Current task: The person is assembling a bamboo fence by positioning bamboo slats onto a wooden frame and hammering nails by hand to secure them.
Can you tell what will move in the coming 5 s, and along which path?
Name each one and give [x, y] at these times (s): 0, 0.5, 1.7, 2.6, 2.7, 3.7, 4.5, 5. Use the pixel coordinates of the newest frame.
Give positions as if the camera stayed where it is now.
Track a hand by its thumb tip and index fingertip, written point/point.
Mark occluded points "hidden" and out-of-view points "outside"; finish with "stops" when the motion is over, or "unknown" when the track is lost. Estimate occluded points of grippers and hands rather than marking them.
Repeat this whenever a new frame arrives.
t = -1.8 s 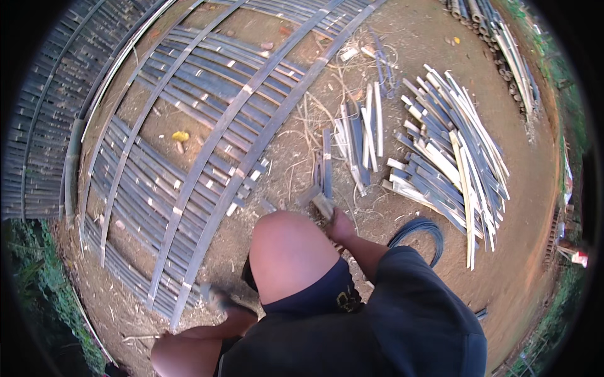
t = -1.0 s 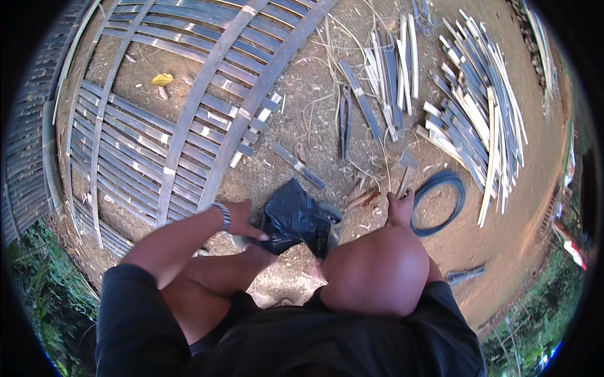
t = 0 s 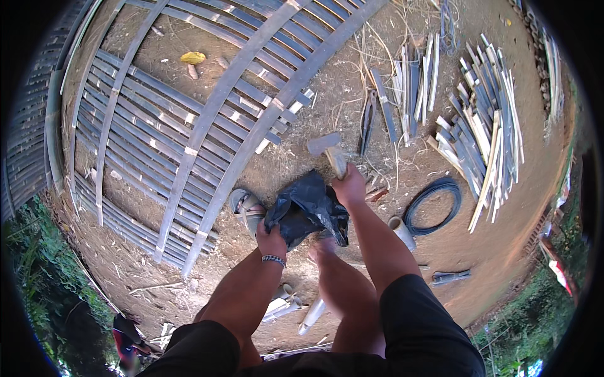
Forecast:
hammer with wooden handle: [332, 156] [313, 201] [335, 210] [327, 223] [327, 222] [398, 230] [493, 194] [454, 183]
black plastic bag: [307, 209] [228, 241] [290, 193] [292, 185] [293, 184] [575, 183] hidden [564, 100]
short bamboo slat, pale on one side: hidden hidden [315, 106] [308, 146] [308, 144] [418, 178] [509, 140] [478, 130]
left hand: [282, 223]/[275, 216] [298, 216]/[307, 213] [349, 216]/[345, 213] [340, 225]/[335, 228] [340, 224]/[335, 228] [411, 226]/[406, 219] [507, 195]/[492, 192] [476, 191]/[460, 185]
right hand: [334, 180]/[344, 170] [300, 237]/[316, 223] [326, 109]/[322, 97] [330, 167]/[335, 165] [330, 170]/[335, 168] [428, 263]/[433, 257] [500, 237]/[494, 190] [466, 162]/[455, 156]

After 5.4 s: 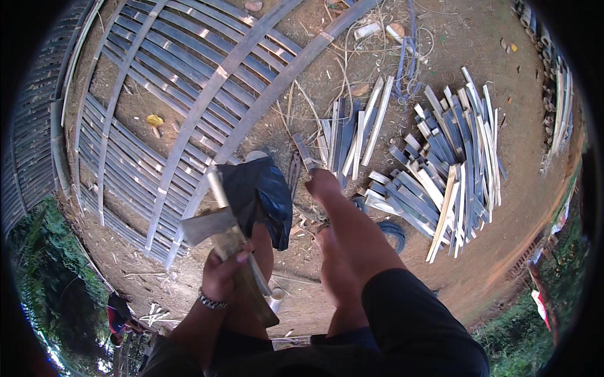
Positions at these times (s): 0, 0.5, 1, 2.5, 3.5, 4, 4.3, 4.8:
hammer with wooden handle: [229, 249] [229, 258] [240, 255] [242, 244] [258, 242] stops
black plastic bag: [257, 198] [265, 199] [281, 196] [279, 193] [289, 197] [290, 198] [287, 197] [284, 199]
short bamboo slat, pale on one side: [224, 203] [227, 214] [232, 209] [243, 195] [258, 195] [261, 193] [257, 194] [257, 195]
long metal pincers: [293, 174] [296, 161] [381, 126] hidden hidden hidden hidden hidden
bunch of bamboo offcuts: [354, 132] [354, 132] [354, 132] [334, 118] [407, 75] [420, 32] stops
pair of dark bamboo slats: hidden hidden hidden [377, 149] [377, 149] [377, 149] [378, 142] [395, 86]
left hand: [245, 256]/[245, 244] [246, 273]/[242, 257] [256, 269]/[253, 255] [259, 258]/[258, 246] [274, 255]/[269, 244] stops
right hand: [306, 185]/[313, 174] [289, 174]/[302, 170] [373, 136]/[389, 124] [328, 155]/[359, 136] [390, 89]/[419, 90] [373, 146]/[389, 139] [359, 164]/[376, 157] [384, 100]/[400, 88]

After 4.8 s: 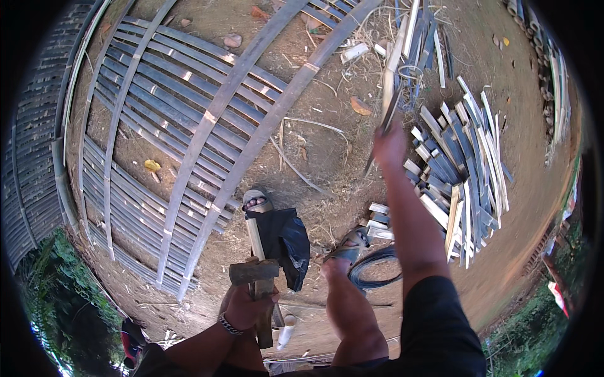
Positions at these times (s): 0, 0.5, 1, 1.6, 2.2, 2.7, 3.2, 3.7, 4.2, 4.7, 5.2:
hammer with wooden handle: [261, 287] [253, 289] [249, 284] [243, 330] [176, 376] [193, 366] [125, 353] hidden hidden [489, 79] [435, 71]
black plastic bag: [283, 243] [280, 236] [245, 235] [221, 290] [208, 348] [230, 343] [158, 300] [41, 220] [495, 22] [391, 73] [370, 82]
short bamboo slat, pale on one side: [256, 241] [253, 242] [252, 233] [211, 225] [139, 315] [95, 287] [41, 232] hidden outside [384, 45] [361, 91]
short tan bamboo slat: hidden hidden hidden hidden hidden hidden hidden hidden hidden [428, 64] [347, 73]
thin bamboo shavings: [300, 156] [292, 136] [316, 125] hidden hidden hidden hidden hidden hidden hidden hidden
left hand: [275, 299]/[273, 288] [273, 300]/[271, 288] [280, 296]/[278, 281] [286, 328]/[283, 295] [192, 369]/[181, 339] [188, 350]/[191, 346] [131, 330]/[135, 320] unknown
right hand: [380, 127]/[396, 112] [283, 149]/[311, 118] [322, 152]/[325, 137] [410, 213]/[404, 193] [442, 248]/[440, 229] [460, 317]/[464, 299] [556, 230]/[565, 214] unknown

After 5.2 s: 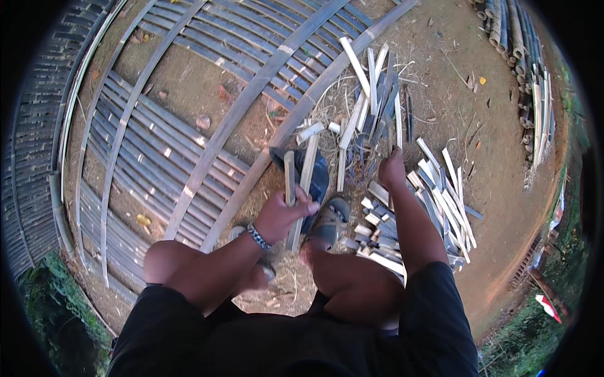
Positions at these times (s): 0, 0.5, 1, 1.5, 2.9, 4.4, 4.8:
black plastic bag: [313, 179] [332, 163] [353, 184] stops
short bamboo slat, pale on one side: [305, 188] [379, 165] [269, 171] [266, 174] [338, 134] stops
short tan bamboo slat: [290, 179] [373, 177] [263, 171] [266, 187] [309, 166] [327, 165] [327, 165]
short dark bamboo slat with pale band: hidden hidden hidden hidden hidden [295, 157] [281, 189]
pale bamboo strip: [356, 66] [356, 66] [356, 66] [356, 66] [356, 65] [386, 84] [386, 84]
left hand: [314, 205]/[307, 203] [367, 214]/[380, 193] [285, 176]/[290, 164] [254, 162]/[298, 165] [305, 194]/[299, 172] [293, 180]/[295, 182] [278, 208]/[272, 216]
right hand: [386, 159]/[393, 148] [344, 199]/[353, 171] [360, 178]/[376, 146] [296, 201]/[294, 194] [367, 92]/[374, 78] [347, 148]/[352, 146] [340, 138]/[346, 124]

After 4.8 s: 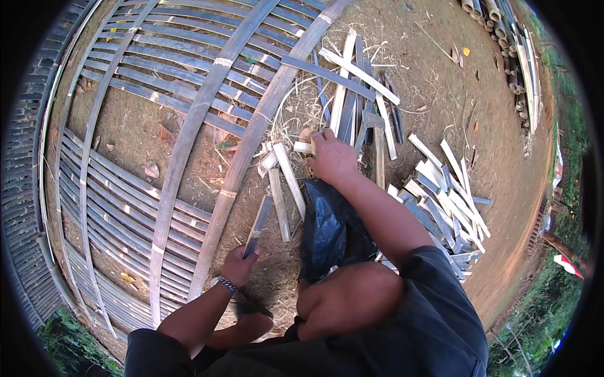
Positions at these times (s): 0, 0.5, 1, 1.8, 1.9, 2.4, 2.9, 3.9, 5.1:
short bamboo slat, pale on one side: [291, 181] [291, 181] [291, 181] [291, 181] [291, 181] [291, 181] [291, 181] [291, 181] [298, 169]
short tan bamboo slat: [279, 205] [279, 205] [279, 205] [279, 205] [279, 205] [279, 205] [279, 205] [279, 205] [255, 212]
short dark bamboo slat with pale band: [257, 227] [258, 185] [295, 157] [278, 129] [269, 148] [262, 180] [269, 168] [241, 178] [240, 194]
long dark bamboo strip: [328, 77] [328, 77] [328, 77] [328, 77] [328, 77] [381, 50] [382, 69] stops
tapered dark bamboo strip: [316, 141] [351, 136] [329, 160] [315, 117] stops
left hand: [258, 250]/[253, 259] [265, 212]/[265, 218] [302, 203]/[296, 196] [287, 163]/[285, 160] [278, 180]/[276, 178] [266, 211]/[264, 208] [275, 199]/[275, 196] [257, 208]/[255, 203] [267, 220]/[260, 209]
right hand: [314, 155]/[319, 137] [376, 104]/[377, 95] [353, 109]/[350, 104] [362, 138]/[373, 124] [362, 116]/[376, 100] [379, 77]/[387, 77] [303, 157]/[327, 126] [342, 146]/[354, 126] [305, 165]/[303, 146]

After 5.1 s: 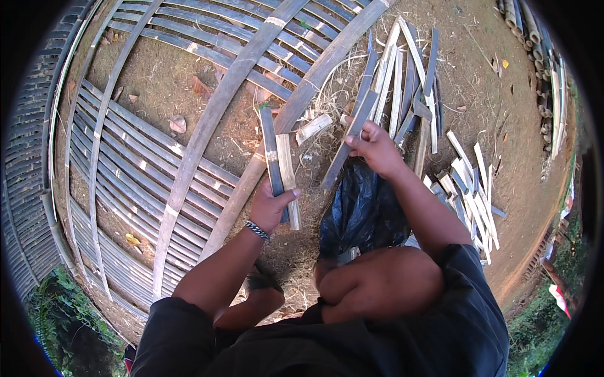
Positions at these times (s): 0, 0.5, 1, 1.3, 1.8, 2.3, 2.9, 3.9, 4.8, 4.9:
short bamboo slat, pale on one side: [349, 139] [328, 146] [332, 136] stops
short tan bamboo slat: [288, 181] [280, 168] [272, 162] [277, 171] [284, 182] [274, 175] stops
short dark bamboo slat with pale band: [272, 160] [277, 151] [268, 162] [260, 164] [295, 175] [306, 210] [274, 169] [249, 159] [248, 163] [248, 164]
left hand: [297, 191]/[290, 179] [296, 180]/[297, 163] [288, 188]/[284, 167] [276, 180]/[280, 168] [295, 196]/[306, 194] [233, 296]/[218, 298] [260, 215]/[252, 204] [249, 197]/[244, 173] [254, 198]/[235, 167] [251, 200]/[233, 169]
right hand: [345, 140]/[345, 121] [338, 150]/[346, 124] [302, 181]/[294, 172] [308, 183]/[300, 178] [320, 178]/[323, 170] [320, 229]/[319, 228] [295, 195]/[288, 170] [283, 182]/[280, 164] [281, 189]/[280, 169] [292, 187]/[293, 170]

